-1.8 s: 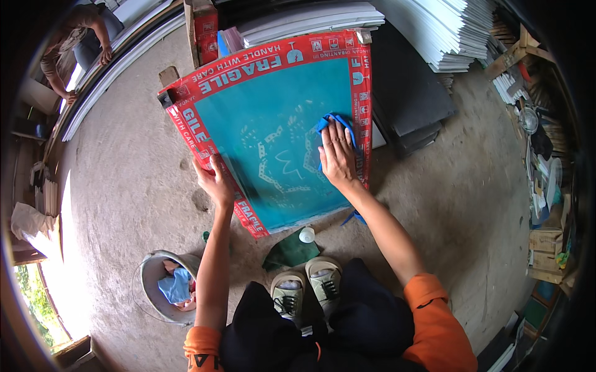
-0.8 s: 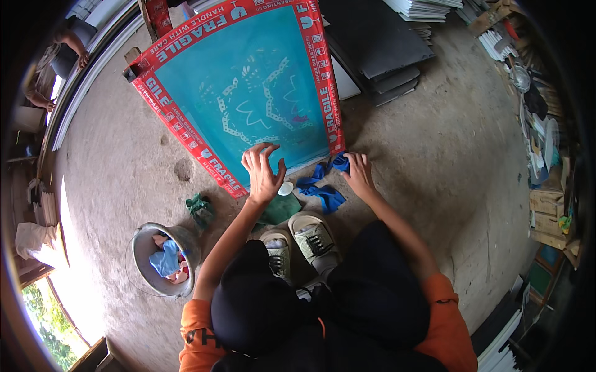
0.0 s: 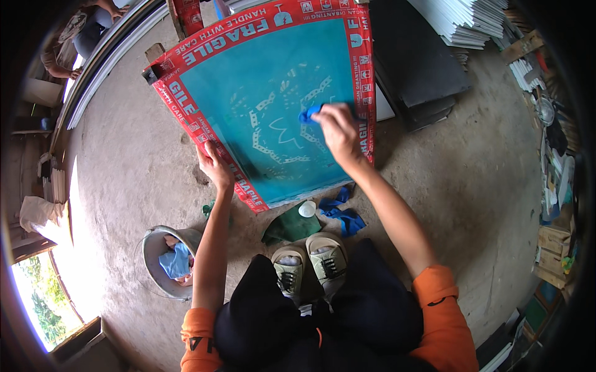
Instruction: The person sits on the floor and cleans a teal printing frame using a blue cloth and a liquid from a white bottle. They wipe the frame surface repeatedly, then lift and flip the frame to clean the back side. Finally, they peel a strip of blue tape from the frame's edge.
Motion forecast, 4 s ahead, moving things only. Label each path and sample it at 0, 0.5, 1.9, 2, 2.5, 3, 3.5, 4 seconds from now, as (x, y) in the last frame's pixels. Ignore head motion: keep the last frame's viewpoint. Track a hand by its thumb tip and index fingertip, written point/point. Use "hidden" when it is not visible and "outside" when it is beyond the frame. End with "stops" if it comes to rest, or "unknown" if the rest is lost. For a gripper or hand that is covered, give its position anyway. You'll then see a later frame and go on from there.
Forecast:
teal printing frame with red tape: (273, 107) (272, 105) (275, 119) (274, 116) (276, 115) (274, 115) stops
long blue cloth: (342, 213) (342, 213) (333, 208) (329, 205) (337, 175) (336, 156) (335, 163) (341, 176)
small blue cloth: (311, 114) (298, 109) (359, 190) stops
left hand: (205, 141)/(207, 138) (207, 139)/(212, 137) (253, 152)/(207, 151) (256, 155)/(213, 150) (233, 147)/(198, 147) (205, 138)/(199, 136) stops
right hand: (324, 120)/(318, 115) (320, 113)/(314, 110) (336, 206)/(341, 190) (326, 211)/(330, 198) (353, 148)/(359, 145) (337, 132)/(338, 128) (331, 137)/(331, 137) (338, 155)/(334, 154)

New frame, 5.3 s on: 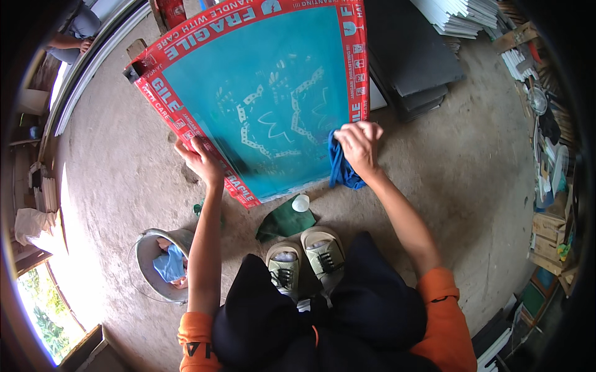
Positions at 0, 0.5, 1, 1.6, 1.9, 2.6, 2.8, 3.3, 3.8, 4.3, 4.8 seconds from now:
long blue cloth: (339, 163) (334, 150) (341, 164) (341, 134) (336, 149) (336, 160) (337, 164) (322, 121) (338, 141) (342, 145) (340, 177)
right hand: (338, 136)/(340, 137) (329, 141)/(334, 135) (345, 139)/(357, 134) (338, 129)/(345, 120) (336, 130)/(338, 127) (334, 136)/(334, 135) (335, 136)/(336, 134) (325, 127)/(323, 123) (343, 116)/(339, 112) (345, 122)/(343, 121) (334, 155)/(331, 153)

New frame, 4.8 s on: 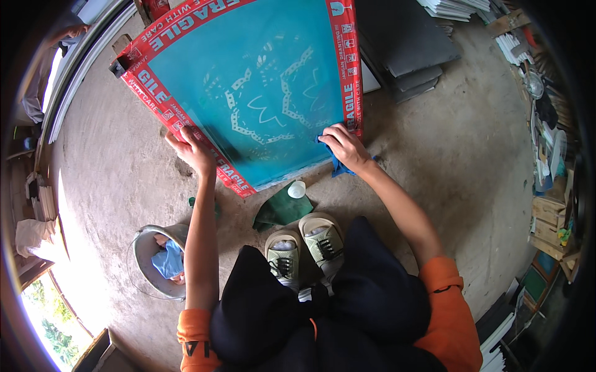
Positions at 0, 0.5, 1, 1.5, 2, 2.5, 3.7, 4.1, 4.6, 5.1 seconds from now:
teal printing frame with red tape: (250, 93) (251, 93) (252, 91) (253, 90) (255, 91) (254, 90) (252, 93) (262, 86) (252, 92) (253, 94)
long blue cloth: (336, 160) (329, 161) (320, 158) (321, 158) (325, 158) (325, 155) (325, 170) stops
small blue cloth: (374, 159) (374, 159) (374, 159) (374, 159) (374, 159) (374, 159) (374, 159) (361, 170) (316, 85) (307, 135)
left hand: (181, 126)/(181, 126) (182, 126)/(180, 125) (182, 124)/(175, 123) (184, 125)/(178, 126) (184, 125)/(178, 124) (183, 125)/(176, 124) (183, 126)/(176, 126) (218, 128)/(179, 131) (198, 128)/(183, 129) (200, 130)/(184, 130)
right hand: (330, 138)/(326, 136) (328, 149)/(322, 144) (317, 140)/(313, 136) (324, 147)/(319, 144) (327, 137)/(323, 135) (334, 131)/(332, 127) (332, 169)/(326, 164) (362, 168)/(364, 160) (328, 81)/(322, 69) (317, 145)/(301, 138)

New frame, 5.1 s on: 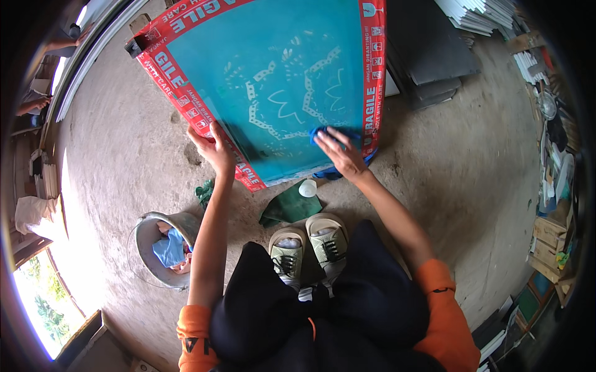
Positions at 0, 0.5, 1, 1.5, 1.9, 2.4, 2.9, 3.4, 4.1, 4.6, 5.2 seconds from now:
teal printing frame with red tape: (270, 88) (267, 89) (267, 86) (266, 84) (267, 84) (267, 83) (267, 83) (271, 82) (272, 76) stops
small blue cloth: (324, 136) (331, 101) (327, 146) (336, 79) (336, 115) (338, 134) (331, 147) (331, 146) (304, 118) (322, 134) (343, 170)
right hand: (331, 146)/(316, 137) (339, 97)/(339, 92) (330, 154)/(327, 143) (343, 79)/(340, 72) (342, 116)/(337, 112) (343, 134)/(338, 130) (341, 149)/(332, 145) (338, 148)/(333, 145) (315, 117)/(304, 114) (332, 135)/(322, 133) (351, 175)/(347, 162)

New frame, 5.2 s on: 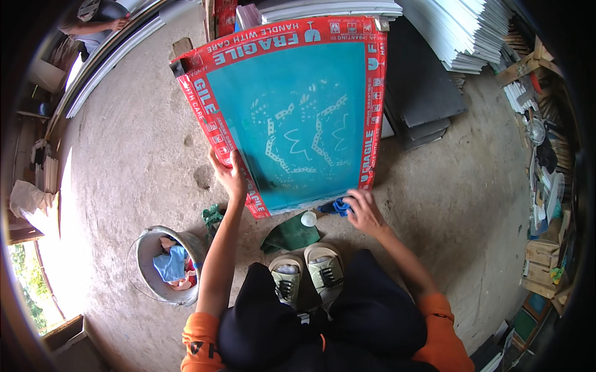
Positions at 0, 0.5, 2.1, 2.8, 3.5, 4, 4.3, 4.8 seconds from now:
teal printing frame with red tape: (287, 115) (298, 113) (561, 235) (536, 175) (565, 199) (556, 179) (550, 153) (511, 113)
small blue cloth: (343, 206) (359, 201) stops
left hand: (232, 150)/(214, 144) (227, 152)/(233, 149) (531, 254)/(532, 245) (516, 90)/(505, 98) (571, 188)/(557, 171) (557, 190)/(551, 186) (557, 161)/(554, 152) (508, 107)/(499, 94)
right hand: (350, 209)/(348, 198) (388, 120)/(384, 117) unknown

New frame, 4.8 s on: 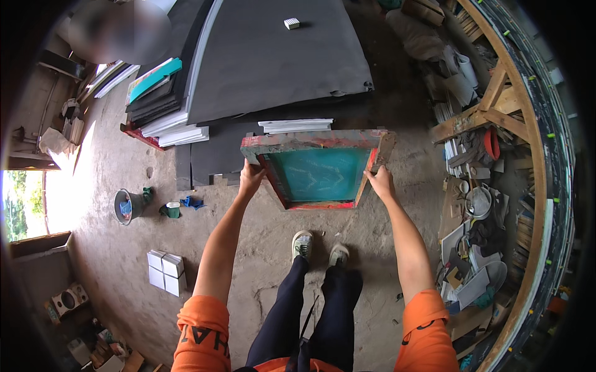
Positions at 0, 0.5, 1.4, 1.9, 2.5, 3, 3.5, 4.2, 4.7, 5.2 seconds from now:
teal printing frame with red tape: (317, 170) (309, 149) (316, 145) (311, 147) stops
pink printing frame: (143, 137) (143, 137) (143, 137) (143, 137) (143, 137) (143, 137) (143, 137) (143, 137) (137, 106) (103, 132)
left hand: (266, 168)/(256, 158) (267, 145)/(256, 140) (290, 141)/(256, 132) (265, 296)/(239, 288) (225, 339)/(225, 337) (171, 312)/(171, 309) (126, 284)/(127, 281) (116, 154)/(119, 152) (118, 160)/(121, 157) (91, 143)/(99, 140)
right hand: (364, 172)/(378, 173) (350, 148)/(360, 146) (351, 141)/(371, 130) (377, 297)/(381, 290) (261, 268)/(259, 263) (245, 283)/(248, 278) (166, 222)/(167, 218) (142, 137)/(158, 129) (129, 133)/(136, 129) (104, 122)/(109, 114)

